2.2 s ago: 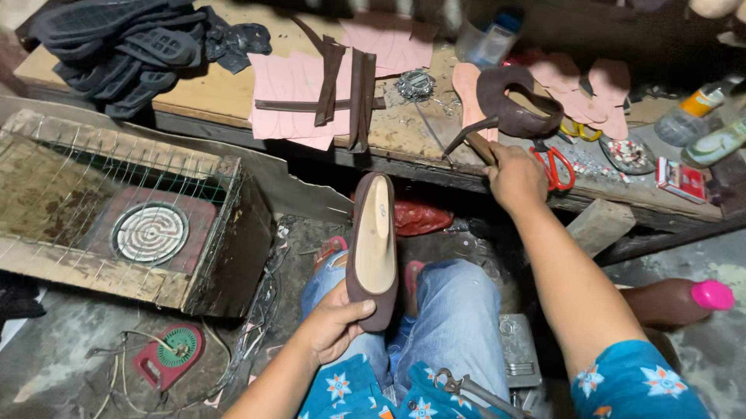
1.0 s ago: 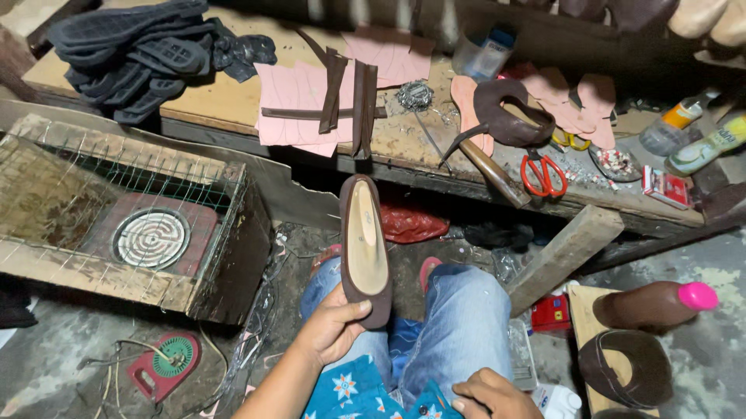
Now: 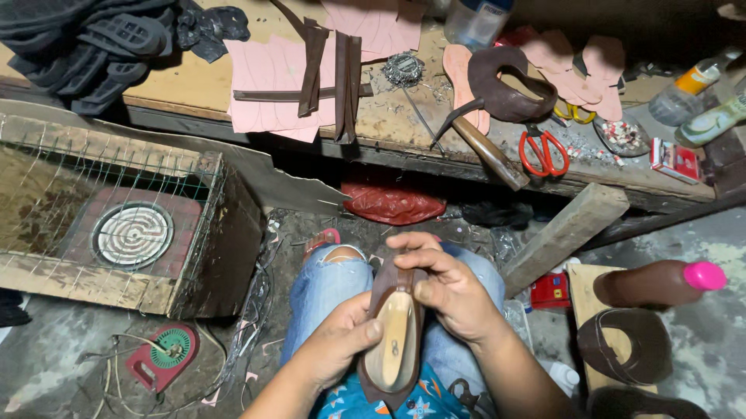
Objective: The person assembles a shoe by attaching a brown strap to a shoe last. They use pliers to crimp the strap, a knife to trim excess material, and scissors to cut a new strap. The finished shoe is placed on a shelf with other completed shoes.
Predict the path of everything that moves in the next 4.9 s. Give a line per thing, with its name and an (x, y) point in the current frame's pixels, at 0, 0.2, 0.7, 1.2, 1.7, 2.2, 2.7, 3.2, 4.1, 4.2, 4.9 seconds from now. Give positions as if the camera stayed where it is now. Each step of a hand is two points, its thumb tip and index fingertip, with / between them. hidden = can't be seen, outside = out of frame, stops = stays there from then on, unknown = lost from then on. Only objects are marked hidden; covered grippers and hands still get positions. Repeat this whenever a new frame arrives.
brown shoe on a last: (394, 329) (406, 341) (373, 325) (368, 316) (380, 326) (392, 330) (365, 322) (361, 315) (335, 261) (332, 257) (341, 268)
metal pliers with grey handles: (469, 402) (469, 402) (469, 402) (469, 402) (469, 402) (469, 402) (469, 402) (469, 402) (360, 345) (350, 344) (376, 385)
left hand: (377, 325)/(405, 305) (399, 359)/(423, 339) (374, 302)/(393, 290) (379, 337)/(376, 293) (404, 352)/(382, 297) (377, 303)/(371, 271) (341, 232)/(355, 245) (339, 228)/(354, 245) (323, 197)/(332, 213) (326, 203)/(332, 220) (339, 212)/(339, 229)
right hand: (418, 292)/(399, 268) (439, 339)/(415, 302) (414, 285)/(403, 258) (398, 315)/(394, 283) (417, 333)/(410, 305) (411, 253)/(384, 263) (375, 269)/(372, 250) (397, 274)/(391, 253) (365, 343)/(335, 308) (353, 323)/(321, 303) (372, 303)/(338, 312)

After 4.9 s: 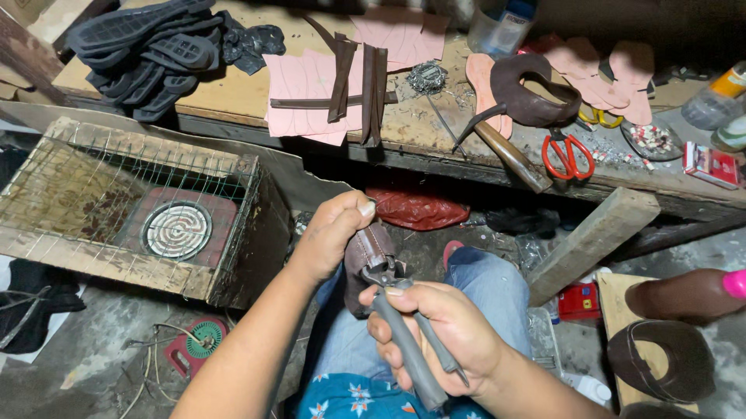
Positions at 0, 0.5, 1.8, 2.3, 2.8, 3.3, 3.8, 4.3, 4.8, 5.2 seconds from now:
brown shoe on a last: (367, 262) (359, 258) (369, 253) (400, 285) (378, 271) (374, 272) (360, 257) (367, 250) (383, 262) (364, 259)
metal pliers with grey handles: (406, 326) (386, 312) (428, 293) (455, 316) (418, 309) (413, 325) (384, 309) (408, 291) (426, 303) (398, 291)
left hand: (366, 209)/(366, 225) (355, 203)/(359, 221) (358, 205)/(367, 224) (393, 249)/(382, 262) (376, 297)/(360, 242) (374, 298)/(356, 226) (354, 279)/(356, 228) (366, 276)/(366, 220) (394, 289)/(382, 230) (365, 278)/(363, 229)
right hand: (397, 293)/(365, 301) (371, 302)/(362, 302) (425, 317)/(401, 294) (444, 341)/(424, 325) (400, 323)/(396, 312) (414, 353)/(405, 314) (391, 328)/(377, 327) (406, 313)/(396, 275) (422, 315)/(423, 289) (394, 301)/(400, 281)

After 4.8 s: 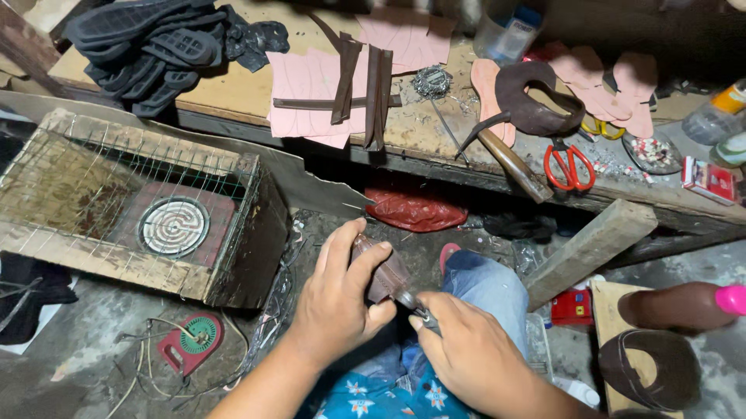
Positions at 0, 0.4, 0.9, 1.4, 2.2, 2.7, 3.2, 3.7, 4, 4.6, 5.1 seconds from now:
brown shoe on a last: (382, 274) (364, 270) (366, 267) (368, 271) (365, 267) (368, 267) (356, 272) (357, 274) (355, 276) (350, 280) (339, 279)
metal pliers with grey handles: (424, 317) (396, 302) (387, 328) (389, 324) (396, 303) (394, 302) (386, 302) (384, 302) (381, 302) (365, 308) (351, 302)
left hand: (392, 300)/(382, 242) (365, 290)/(364, 240) (358, 278)/(363, 235) (358, 295)/(365, 249) (369, 275)/(371, 247) (369, 275)/(375, 253) (358, 286)/(366, 259) (353, 291)/(362, 266) (349, 287)/(356, 266) (337, 290)/(341, 267) (321, 291)/(324, 269)
right hand: (419, 326)/(421, 301) (392, 310)/(398, 291) (380, 339)/(372, 319) (380, 336)/(365, 323) (397, 309)/(396, 277) (391, 309)/(395, 282) (382, 313)/(387, 286) (372, 322)/(385, 304) (367, 318)/(385, 303) (353, 317)/(376, 299) (342, 317)/(366, 300)

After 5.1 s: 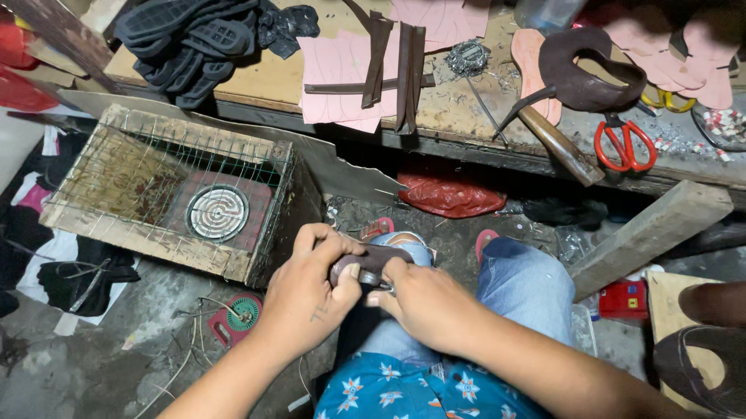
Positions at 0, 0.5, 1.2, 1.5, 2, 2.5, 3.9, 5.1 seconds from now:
brown shoe on a last: (371, 263) (366, 271) (355, 270) (357, 271) (355, 276) (355, 281) (450, 276) (447, 274)
wooden-handled cobbler's hammer: (549, 134) (549, 134) (549, 134) (549, 134) (549, 134) (549, 134) (552, 123) (503, 292)
metal pliers with grey handles: (382, 286) (388, 319) (364, 334) (359, 308) (348, 347) (359, 359) (506, 370) (506, 370)
left hand: (352, 275)/(355, 252) (340, 285)/(341, 260) (322, 284)/(322, 260) (326, 281)/(325, 259) (319, 291)/(316, 265) (327, 295)/(316, 274) (415, 311)/(399, 251) (420, 299)/(414, 252)
right hand: (374, 301)/(399, 285) (357, 315)/(379, 307) (350, 316)/(332, 311) (346, 319)/(353, 313) (342, 321)/(319, 326) (335, 330)/(330, 342) (553, 150)/(572, 133) (487, 313)/(488, 307)

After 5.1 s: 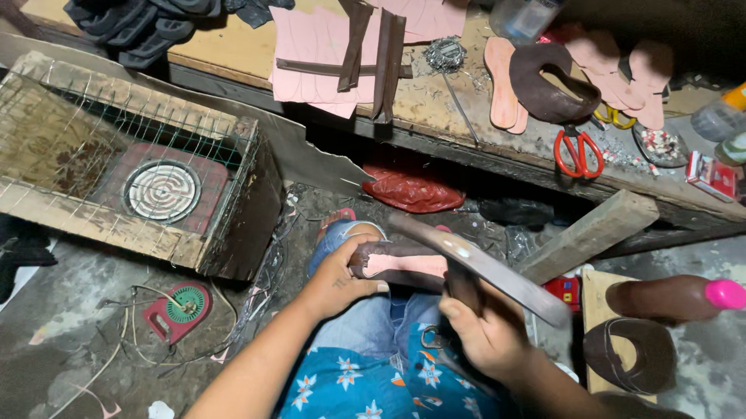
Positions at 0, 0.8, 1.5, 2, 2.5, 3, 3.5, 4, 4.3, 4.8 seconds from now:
brown shoe on a last: (410, 267) (376, 279) (389, 300) (395, 301) (424, 311) (431, 311) (432, 309) (427, 308) (430, 306) (433, 307)
wooden-handled cobbler's hammer: (466, 285) (506, 122) (508, 137) stops
metal pliers with grey handles: (455, 361) (455, 361) (455, 361) (452, 352) (490, 311) (480, 301) stops
left hand: (383, 292)/(379, 244) (353, 255)/(356, 203) (382, 245)/(394, 220) (409, 267)/(408, 215) (461, 279)/(476, 250) (464, 293)/(475, 267) (463, 291)/(475, 262) (464, 291)/(478, 270) (466, 293)/(478, 273) (471, 296)/(484, 275)
right hand: (450, 306)/(450, 299) (506, 154)/(524, 126) (406, 242)/(407, 226) (436, 377)/(449, 338) (485, 317)/(486, 286) (491, 309)/(491, 280) (489, 307)/(488, 302) (481, 313)/(481, 305) stops

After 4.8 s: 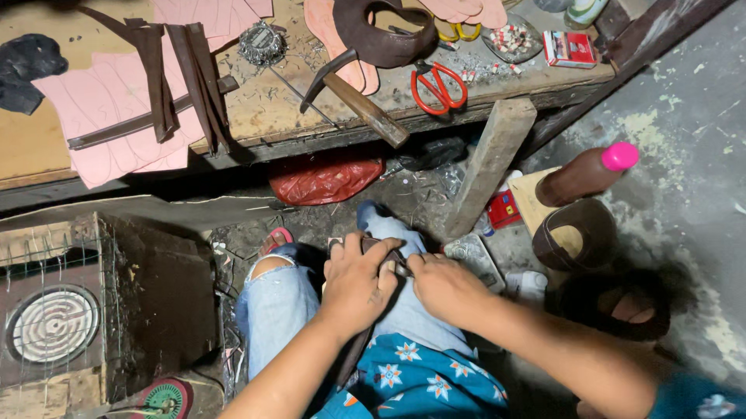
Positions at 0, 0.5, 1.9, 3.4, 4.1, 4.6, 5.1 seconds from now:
brown shoe on a last: (361, 300) (362, 304) (339, 343) (344, 304) (314, 290) stops
wooden-handled cobbler's hammer: (356, 100) (356, 100) (356, 100) (356, 100) (399, 129) (437, 271) (401, 287)
metal pliers with grey handles: (407, 269) (409, 270) (378, 338) (429, 359) stops
left hand: (392, 271)/(397, 243) (389, 269)/(393, 248) (346, 345)/(340, 311) (366, 313)/(378, 238) (368, 303)/(367, 247) (370, 300)/(364, 244) (368, 293)/(357, 240)
right hand: (417, 280)/(418, 271) (413, 279)/(418, 267) (389, 351)/(390, 329) (421, 232)/(425, 200) (413, 185)/(405, 168) (430, 282)/(434, 290) (417, 303)/(435, 282)

